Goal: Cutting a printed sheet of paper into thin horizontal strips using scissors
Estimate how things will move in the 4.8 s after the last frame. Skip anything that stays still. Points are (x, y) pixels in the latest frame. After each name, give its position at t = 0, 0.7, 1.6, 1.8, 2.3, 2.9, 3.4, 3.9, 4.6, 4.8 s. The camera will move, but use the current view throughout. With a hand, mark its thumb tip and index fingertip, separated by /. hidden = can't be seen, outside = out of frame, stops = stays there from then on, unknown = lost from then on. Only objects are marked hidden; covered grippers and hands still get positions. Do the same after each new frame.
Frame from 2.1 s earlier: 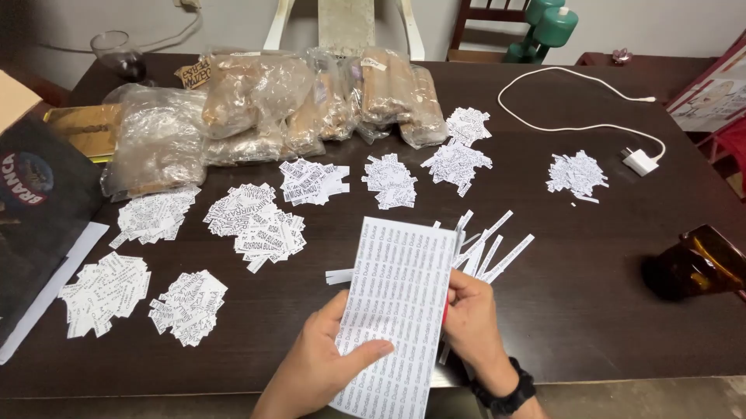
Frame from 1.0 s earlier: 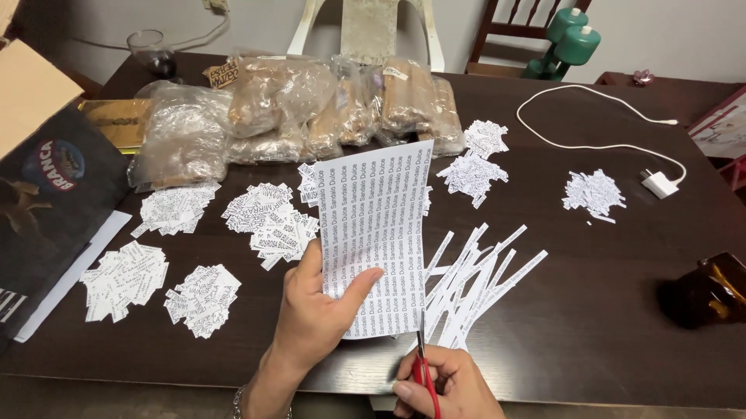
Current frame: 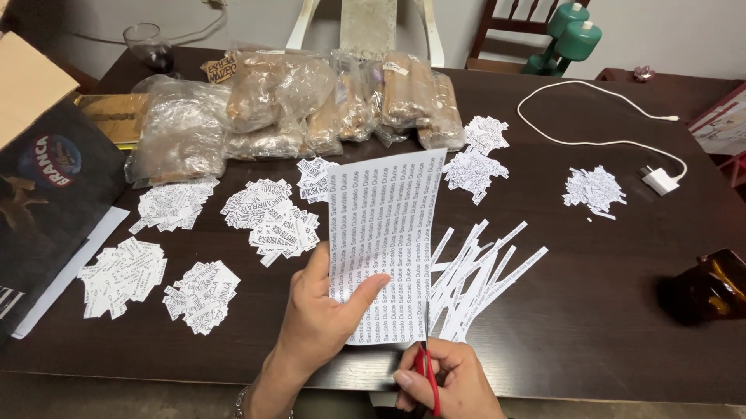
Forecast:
printed paper sheet: (382, 250) (387, 257) (395, 286) (392, 286) (393, 298) (394, 316) (398, 321) (397, 321) (400, 321) (397, 309)
red-handled scissors: (425, 357) (426, 353) (434, 352) (431, 351) (433, 349) (437, 337) (442, 329) (445, 321) (448, 313) (448, 280)
left hand: (383, 281)/(366, 249) (387, 284)/(363, 279) (395, 310)/(386, 277) (393, 310)/(386, 278) (391, 319)/(385, 279) (392, 342)/(391, 299) (395, 349)/(394, 304) (396, 352)/(396, 307) (400, 350)/(401, 305) (396, 332)/(393, 288)
right hand: (392, 374)/(402, 382) (394, 363)/(397, 371) (396, 367)/(391, 357) (389, 364)/(389, 364) (392, 350)/(387, 335) (400, 348)/(398, 337) (405, 334)/(401, 326) (405, 326)/(404, 313) (409, 312)/(407, 296) (417, 282)/(411, 277)

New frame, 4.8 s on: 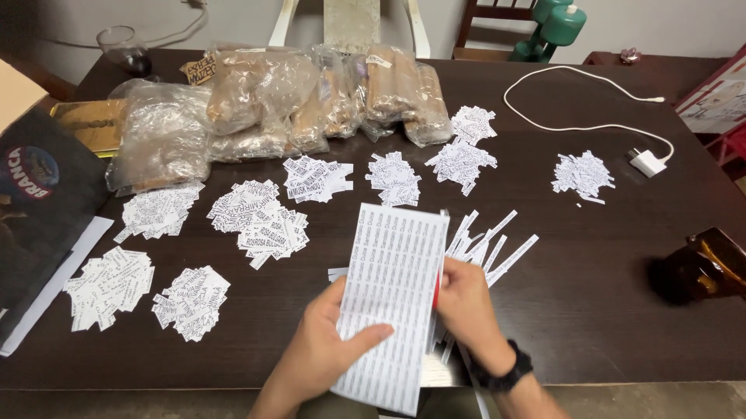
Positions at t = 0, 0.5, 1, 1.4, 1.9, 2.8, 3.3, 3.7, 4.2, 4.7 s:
printed paper sheet: (389, 306) (358, 246) (357, 215) (372, 236) (372, 236) (394, 260) (400, 275) (401, 287) (398, 299) (388, 309)
red-handled scissors: (441, 274) (547, 159) (425, 367) (423, 358) (421, 357) (430, 350) stops
thin paper strip: hidden (481, 213) (484, 235) stops
left hand: (390, 329)/(385, 285) (368, 275)/(349, 235) (371, 254)/(344, 220) (382, 267)/(360, 237) (381, 267)/(359, 238) (398, 286)/(374, 274) (402, 299)/(389, 267) (402, 310)/(390, 273) (400, 322)/(393, 284) (390, 306)/(391, 283)
right hand: (409, 277)/(403, 272) (494, 166)/(533, 123) (400, 407)/(399, 387) (395, 388)/(398, 378) (388, 376)/(401, 386) (396, 364)/(403, 369) (402, 361)/(398, 362) (400, 361)/(401, 359) (393, 350)/(389, 338) (400, 357)/(421, 372)

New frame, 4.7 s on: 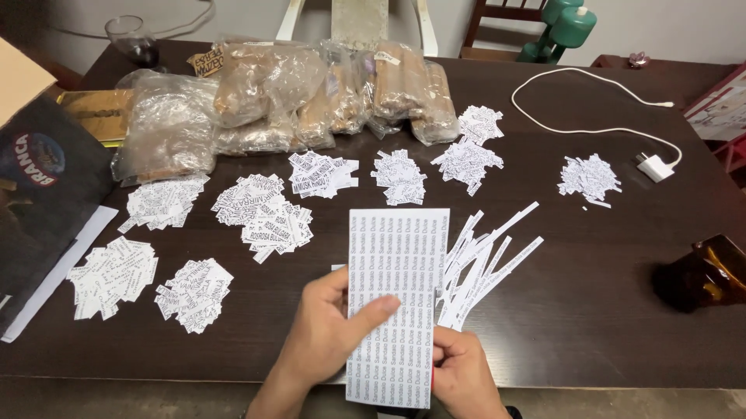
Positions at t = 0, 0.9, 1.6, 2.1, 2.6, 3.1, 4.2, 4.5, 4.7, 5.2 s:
printed paper sheet: (394, 306) (393, 334) (387, 343) (383, 343) (382, 344) (379, 325) (362, 249) (386, 270) (387, 282) (391, 259)
red-handled scissors: (435, 343) (435, 338) (429, 336) (424, 326) (427, 318) (431, 276) (439, 347) (425, 362) (423, 360) (428, 366)
left hand: (396, 303)/(397, 281) (401, 307)/(388, 327) (398, 321)/(370, 339) (393, 325)/(370, 342) (393, 328)/(365, 339) (391, 304)/(392, 305) (377, 280)/(382, 278) (401, 300)/(402, 309) (401, 299)/(400, 309) (386, 292)/(380, 268)
right hand: (403, 354)/(424, 370) (395, 351)/(392, 339) (390, 342)/(391, 347) (387, 338)/(395, 346) (388, 333)/(384, 317) (404, 285)/(407, 294) (416, 366)/(411, 359) (396, 392)/(396, 372) (396, 385)/(396, 372) (394, 383)/(410, 392)

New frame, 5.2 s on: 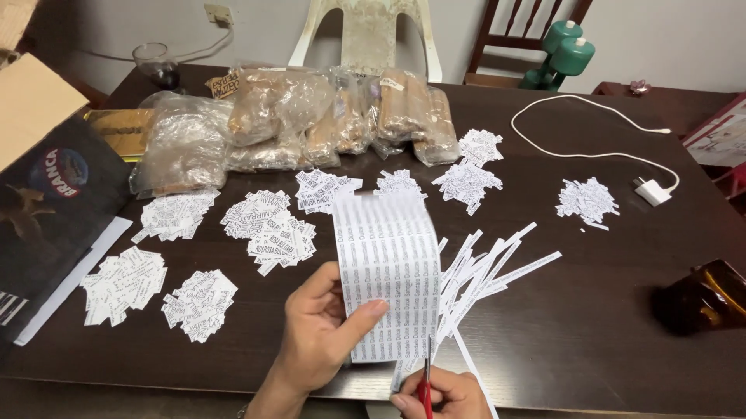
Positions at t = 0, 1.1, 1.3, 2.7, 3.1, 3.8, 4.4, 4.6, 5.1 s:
printed paper sheet: (389, 274) (394, 277) (396, 281) (393, 307) (382, 311) (387, 328) (384, 337) (387, 343) (387, 345)
red-handled scissors: (425, 383) (420, 375) (421, 374) (422, 354) (420, 354) (424, 350) (422, 348) (426, 336) (426, 321)
left hand: (383, 305)/(378, 282) (391, 294)/(380, 289) (391, 300)/(382, 292) (392, 319)/(395, 295) (388, 294)/(392, 283) (395, 297)/(380, 321) (394, 312)/(394, 327) (399, 321)/(393, 341) (394, 292)/(377, 316)
right hand: (391, 399)/(407, 409) (386, 388)/(395, 398) (388, 382)/(387, 383) (387, 354)/(381, 339) (392, 362)/(382, 354) (389, 356)/(389, 358) (384, 349)/(394, 362) (387, 344)/(387, 345) (380, 351)/(382, 337)

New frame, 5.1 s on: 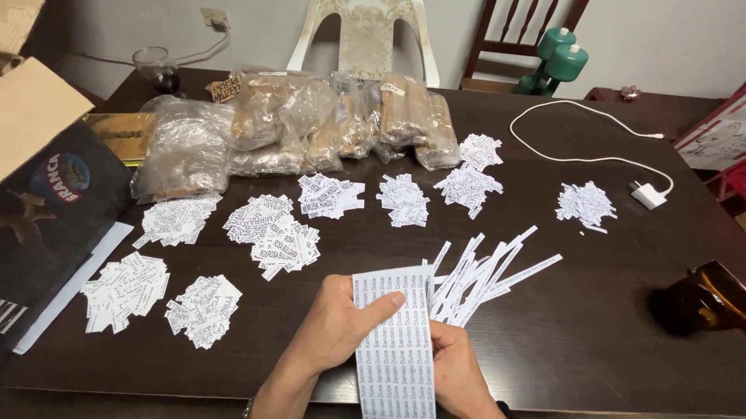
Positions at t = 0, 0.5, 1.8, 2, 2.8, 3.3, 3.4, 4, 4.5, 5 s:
printed paper sheet: (394, 350) (389, 352) (370, 269) (375, 277) (386, 264) (395, 278) (395, 279) (401, 288) (405, 294) (406, 304)
red-handled scissors: (431, 326) (425, 312) (413, 372) (416, 370) (418, 366) (418, 364) (417, 362) (422, 362) (426, 364) (428, 363)
left hand: (401, 297)/(384, 321) (398, 299)/(370, 324) (388, 299)/(397, 292) (391, 304)/(390, 308) (376, 279)/(371, 253) (382, 286)/(372, 248) (382, 286)/(372, 250) (386, 296)/(378, 256) (393, 306)/(391, 271) (396, 315)/(396, 284)
right hand: (385, 357)/(387, 343) (385, 338)/(381, 329) (387, 411)/(388, 388) (389, 400)/(388, 384) (386, 385)/(395, 393) (388, 380)/(392, 388) (385, 380)/(394, 394) (389, 375)/(385, 372) (393, 374)/(388, 367) (395, 369)/(393, 359)

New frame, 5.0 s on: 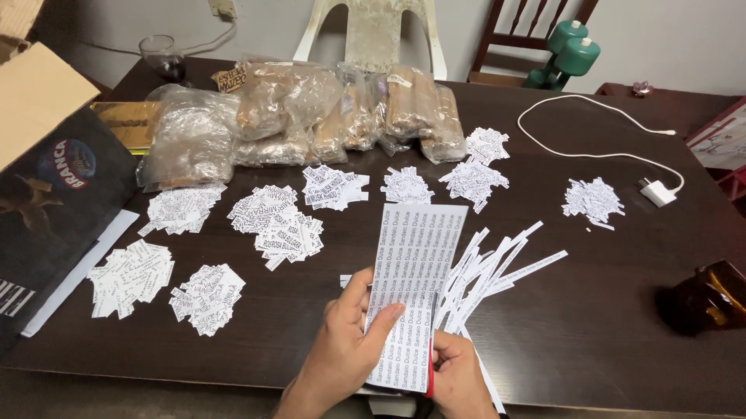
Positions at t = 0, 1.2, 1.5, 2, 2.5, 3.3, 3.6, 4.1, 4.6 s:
printed paper sheet: (410, 297) (407, 323) (406, 332) (404, 338) (397, 343) (398, 354) (395, 354) (374, 280) (412, 266)
red-handled scissors: (431, 356) (436, 353) (436, 354) (437, 350) (431, 352) (433, 344) (430, 338) (464, 211) (469, 251)
left hand: (401, 307)/(401, 276) (404, 292)/(391, 323) (407, 298)/(408, 319) (406, 308)/(416, 313) (414, 288)/(371, 315) (414, 301)/(379, 327) (410, 301)/(386, 327) (385, 239)/(341, 268) (413, 315)/(414, 304)
right hand: (398, 361)/(396, 351) (401, 367)/(427, 375) (398, 359)/(404, 358) (398, 354)/(399, 340) (397, 363)/(424, 375) (394, 350)/(403, 356) (396, 350)/(432, 364) (430, 213)/(433, 221) (428, 261)/(437, 245)

